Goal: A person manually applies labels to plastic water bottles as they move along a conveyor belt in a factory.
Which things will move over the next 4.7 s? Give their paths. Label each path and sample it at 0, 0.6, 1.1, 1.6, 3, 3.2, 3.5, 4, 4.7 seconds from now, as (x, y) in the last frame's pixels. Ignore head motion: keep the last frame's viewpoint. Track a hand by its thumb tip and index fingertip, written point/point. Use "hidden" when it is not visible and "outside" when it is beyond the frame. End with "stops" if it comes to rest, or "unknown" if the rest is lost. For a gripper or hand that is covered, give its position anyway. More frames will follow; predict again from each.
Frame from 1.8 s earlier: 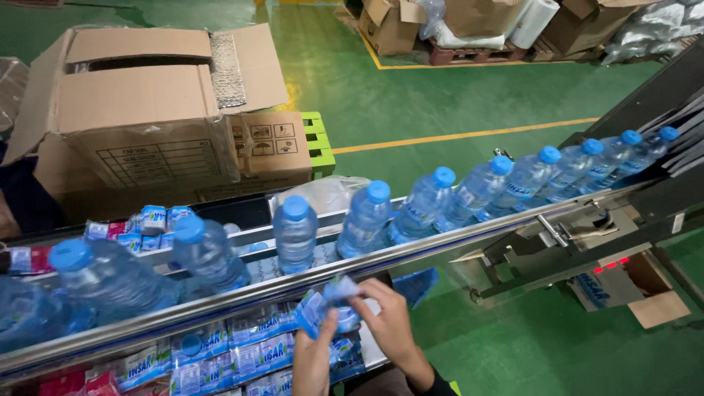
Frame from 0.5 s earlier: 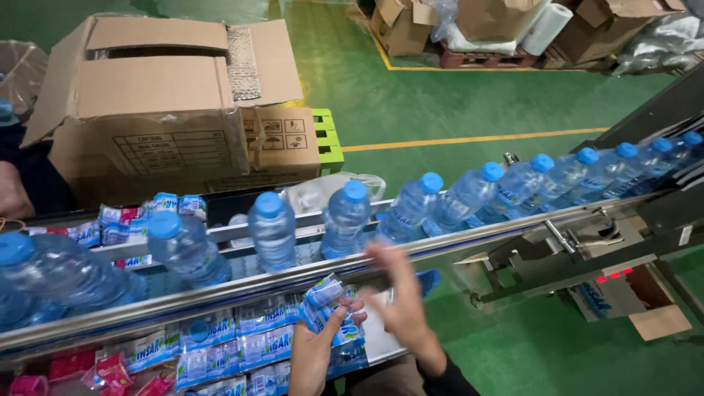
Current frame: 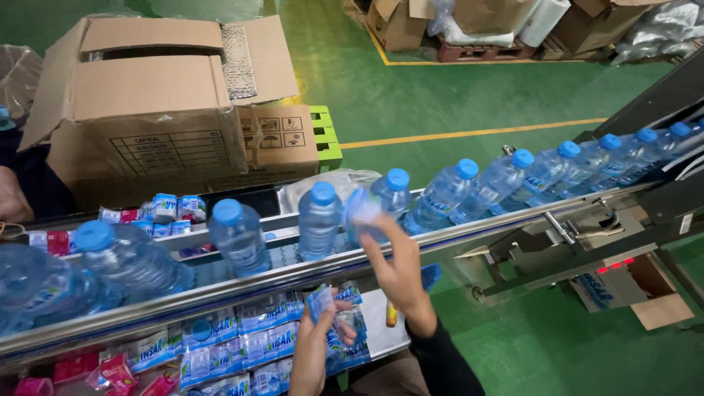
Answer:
stack of blue sleeve labels: (323, 305) (316, 301) (320, 305) (333, 303) (340, 310) (344, 306) (342, 308) (367, 293) (359, 296)
left hand: (332, 305)/(338, 296) (332, 309)/(339, 296) (326, 302)/(346, 297) (339, 303)/(356, 299) (345, 312)/(339, 301) (357, 311)/(346, 303) (336, 312)/(334, 302) (344, 306)/(342, 271) (371, 296)/(372, 298)
right hand: (365, 243)/(360, 227) (359, 220)/(400, 181) (394, 220)/(446, 191) (432, 208)/(477, 184) (408, 198)/(444, 164) (420, 215)/(469, 185) (438, 245)/(437, 236) (369, 312)/(365, 301) (408, 287)/(406, 288)

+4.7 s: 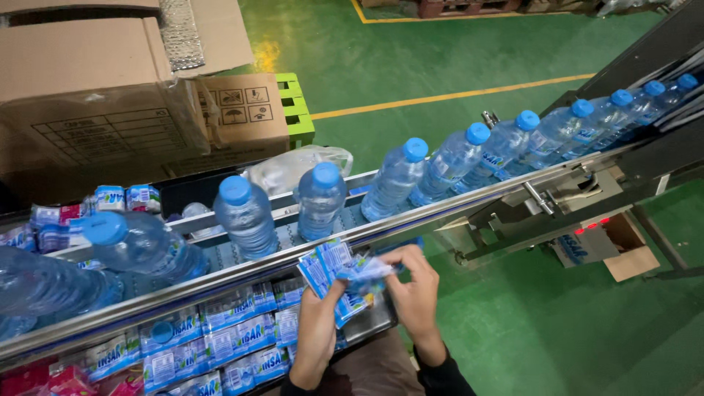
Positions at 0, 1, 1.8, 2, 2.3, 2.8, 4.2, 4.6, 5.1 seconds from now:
stack of blue sleeve labels: (332, 280) (324, 278) (336, 287) (324, 286) (318, 283) (312, 285) (308, 287) (321, 292) (312, 291)
blue sleeve label: (367, 271) (531, 152) (531, 152) (531, 152) (531, 152) (531, 152) hidden hidden hidden
blue sleeve label: hidden hidden (425, 149) (432, 168) (432, 168) (432, 168) (432, 168) hidden hidden
blue sleeve label: hidden hidden hidden hidden hidden (336, 289) (454, 175) stops
blue sleeve label: hidden hidden hidden hidden hidden hidden (334, 284) (379, 154) (407, 183)
left hand: (345, 281)/(346, 281) (345, 286)/(341, 282) (351, 295)/(364, 283) (342, 293)/(339, 285) (338, 287)/(336, 273) (323, 284)/(335, 277) (320, 288)/(329, 277) (333, 297)/(341, 275) (329, 293)/(333, 277)
right hand: (381, 270)/(379, 270) (454, 186)/(479, 171) (423, 145)/(424, 139) (411, 167)/(460, 128) (433, 192)/(477, 164) (356, 282)/(355, 281) (359, 275)/(354, 281) (385, 160)/(388, 155) (402, 186)/(456, 154)

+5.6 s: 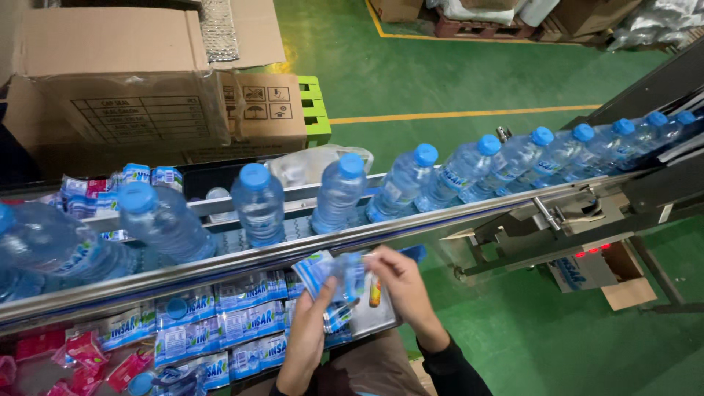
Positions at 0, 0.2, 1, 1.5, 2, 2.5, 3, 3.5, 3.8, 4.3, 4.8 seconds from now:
stack of blue sleeve labels: (320, 284) (334, 288) (320, 280) (321, 284) (321, 285) (321, 280) (312, 288) (312, 286) (319, 288) stops
blue sleeve label: (350, 275) (404, 195) (451, 180) (451, 180) (451, 180) (451, 180) (451, 180) hidden hidden hidden hidden
blue sleeve label: hidden hidden hidden (349, 233) (364, 177) (407, 190) stops
blue sleeve label: hidden hidden hidden hidden hidden hidden (343, 229) (344, 188) (482, 169) stops
right hand: (368, 267)/(364, 276) (416, 215)/(409, 201) (408, 218)/(433, 199) (388, 234)/(381, 235) (365, 186)/(408, 145) (349, 278)/(361, 241) (371, 228)/(362, 220) (348, 191)/(388, 147) (368, 199)/(422, 160) (371, 271)/(363, 264) (351, 291)/(349, 287)

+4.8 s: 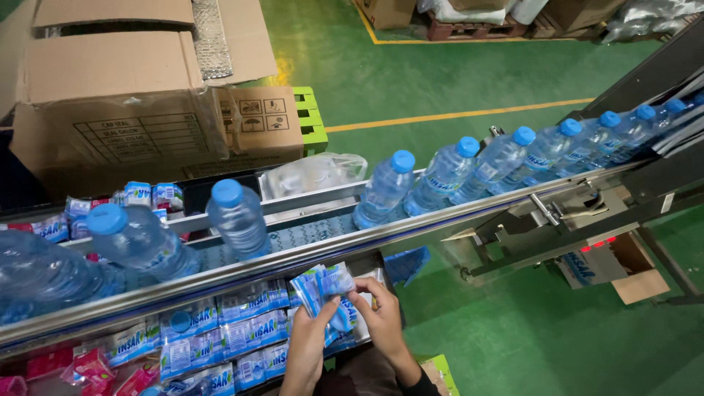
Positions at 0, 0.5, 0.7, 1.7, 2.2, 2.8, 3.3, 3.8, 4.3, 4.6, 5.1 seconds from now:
stack of blue sleeve labels: (319, 295) (312, 294) (314, 298) (315, 297) (322, 297) (327, 295) (334, 284) (354, 289) (333, 287) (342, 286) (354, 279)
blue sleeve label: (337, 279) (338, 295) (336, 275) (489, 173) (489, 173) (489, 173) (489, 173) hidden hidden hidden hidden
blue sleeve label: hidden hidden hidden hidden hidden hidden (368, 269) (464, 156) (494, 142) (499, 158) (499, 158)
water bottle with blue cap: (143, 242) (143, 242) (143, 242) (143, 242) (369, 188) (413, 186) (543, 139) stops
left hand: (337, 302)/(336, 294) (326, 301)/(327, 297) (333, 302)/(335, 292) (326, 303)/(331, 285) (332, 303)/(339, 286) (341, 303)/(343, 284) (355, 290)/(355, 280) (367, 301)/(371, 280) (350, 293)/(348, 282) (359, 295)/(352, 283) (379, 285)/(377, 269)
right hand: (351, 299)/(348, 295) (362, 285)/(356, 286) (361, 258)/(359, 264) (326, 229)/(370, 169) (353, 199)/(373, 180) (392, 192)/(438, 164) (379, 278)/(375, 273) (457, 168)/(453, 155) (479, 147)/(485, 140) (474, 161)/(513, 126) (382, 280)/(380, 263)

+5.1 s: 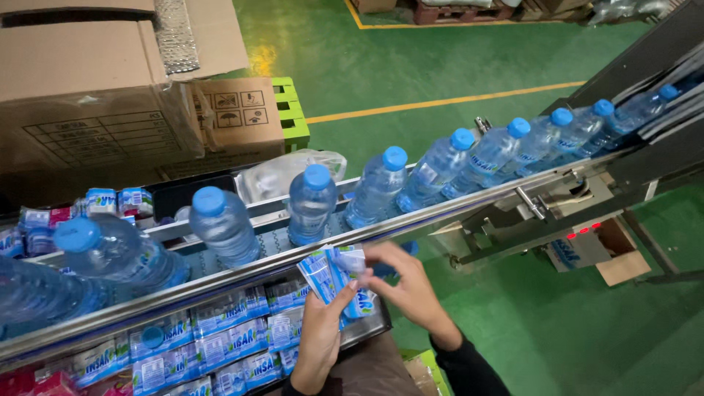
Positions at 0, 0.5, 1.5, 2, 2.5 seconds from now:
stack of blue sleeve labels: (333, 282) (340, 285) (326, 282) (335, 287) (321, 291)
blue sleeve label: (351, 261) (462, 159) (523, 151) stops
blue sleeve label: hidden hidden (345, 260) (447, 145) (441, 171)
left hand: (359, 287)/(357, 269) (354, 287)/(359, 270) (344, 285)/(337, 269) (346, 289)/(351, 276) (335, 292)/(333, 280)
right hand: (361, 283)/(359, 264) (461, 180)/(458, 169) (361, 271)/(364, 269) (444, 160)/(440, 158) (436, 174)/(496, 146)

